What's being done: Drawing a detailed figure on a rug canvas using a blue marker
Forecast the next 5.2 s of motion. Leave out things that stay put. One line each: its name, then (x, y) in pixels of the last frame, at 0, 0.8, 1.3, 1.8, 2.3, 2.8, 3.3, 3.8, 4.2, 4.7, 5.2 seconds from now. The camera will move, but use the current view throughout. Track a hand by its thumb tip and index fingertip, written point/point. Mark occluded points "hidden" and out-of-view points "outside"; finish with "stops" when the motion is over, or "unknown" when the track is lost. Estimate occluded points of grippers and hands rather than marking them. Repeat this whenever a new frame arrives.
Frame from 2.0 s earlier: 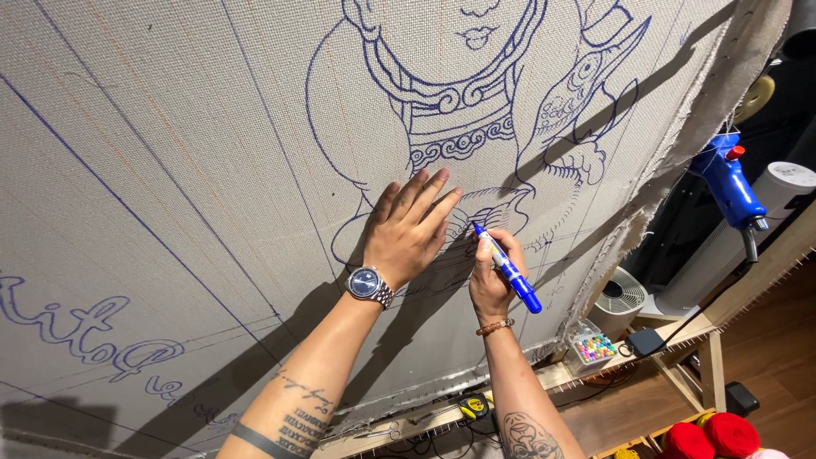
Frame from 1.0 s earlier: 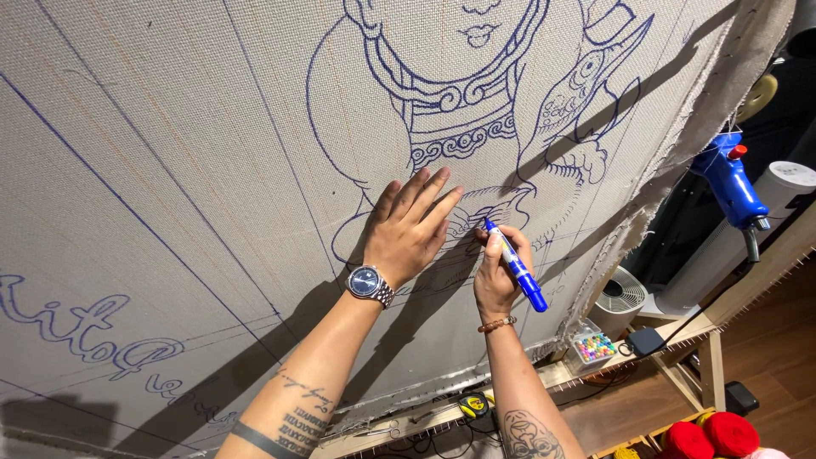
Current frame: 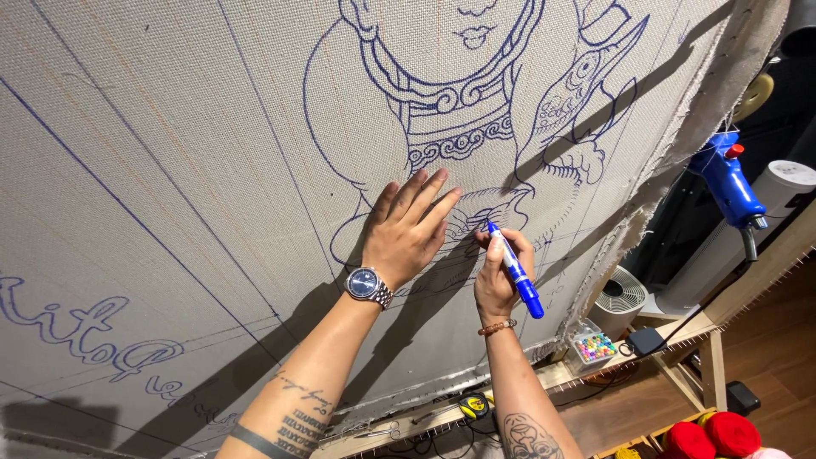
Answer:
blue marker: (515, 269) (508, 269) (508, 275) (512, 274) (508, 273) (498, 272) (501, 273) (512, 277) (500, 278) (505, 274) (509, 274)
right hand: (497, 237)/(502, 230) (490, 237)/(494, 230) (489, 244)/(494, 237) (494, 243)/(498, 233) (487, 241)/(492, 232) (478, 242)/(482, 234) (481, 242)/(484, 234) (490, 245)/(493, 237) (481, 248)/(485, 239) (485, 244)/(488, 236) (493, 244)/(495, 235)

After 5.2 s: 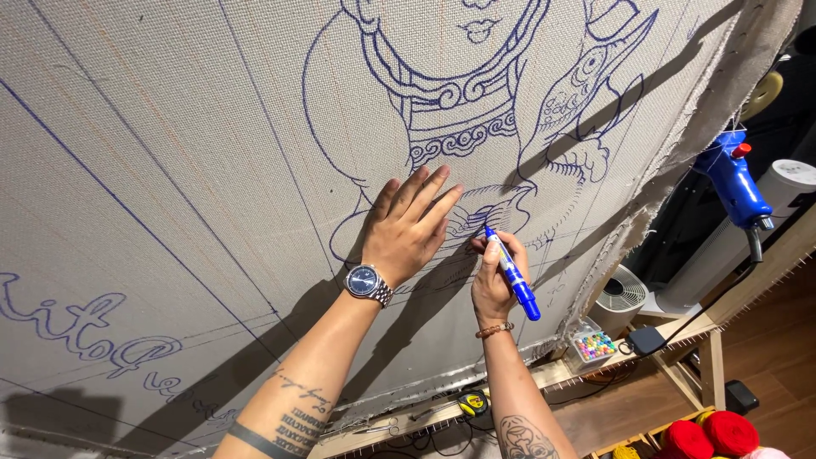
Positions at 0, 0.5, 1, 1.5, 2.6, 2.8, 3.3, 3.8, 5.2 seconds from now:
blue marker: (511, 273) (517, 285) (500, 285) (498, 280) (499, 276) (500, 277) (505, 277) (507, 275) (483, 279)
left hand: (446, 216)/(465, 184) (447, 218)/(464, 185) (447, 249)/(448, 209) stops
right hand: (496, 242)/(497, 232) (498, 253)/(503, 243) (476, 254)/(487, 249) (472, 248)/(481, 243) (475, 245)/(485, 241) (478, 244)/(487, 240) (485, 243)/(493, 239) (489, 244)/(496, 237) (462, 248)/(468, 243)

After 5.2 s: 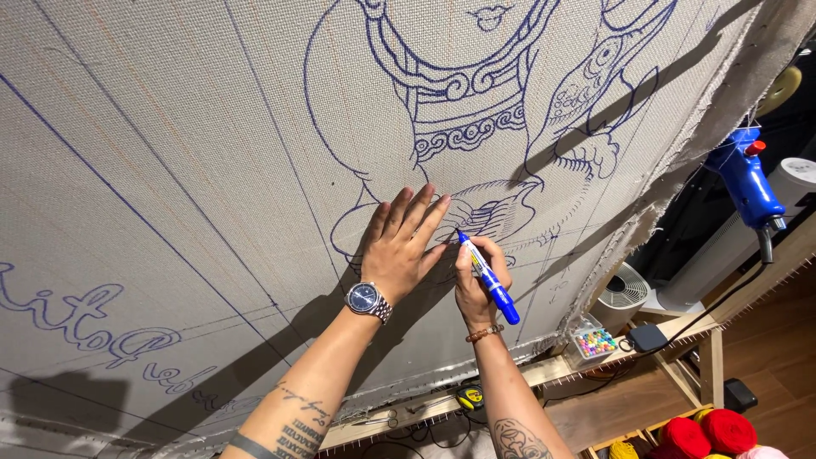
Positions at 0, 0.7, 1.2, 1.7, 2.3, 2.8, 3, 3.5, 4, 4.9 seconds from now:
blue marker: (487, 275) (488, 276) (491, 277) (507, 285) (481, 293) (472, 285) (469, 284) (473, 282) (484, 279) (474, 289)
left hand: (445, 243)/(449, 200) (446, 242)/(449, 200) (447, 242)/(450, 199) (449, 246)/(449, 200) (434, 258)/(448, 203) stops
right hand: (466, 244)/(472, 239) (465, 245)/(473, 241) (469, 244)/(475, 241) (484, 251)/(491, 246) (458, 264)/(465, 258) (447, 257)/(456, 250) (445, 256)/(452, 249) (452, 253)/(458, 247) (462, 248)/(469, 244) (450, 260)/(457, 253)

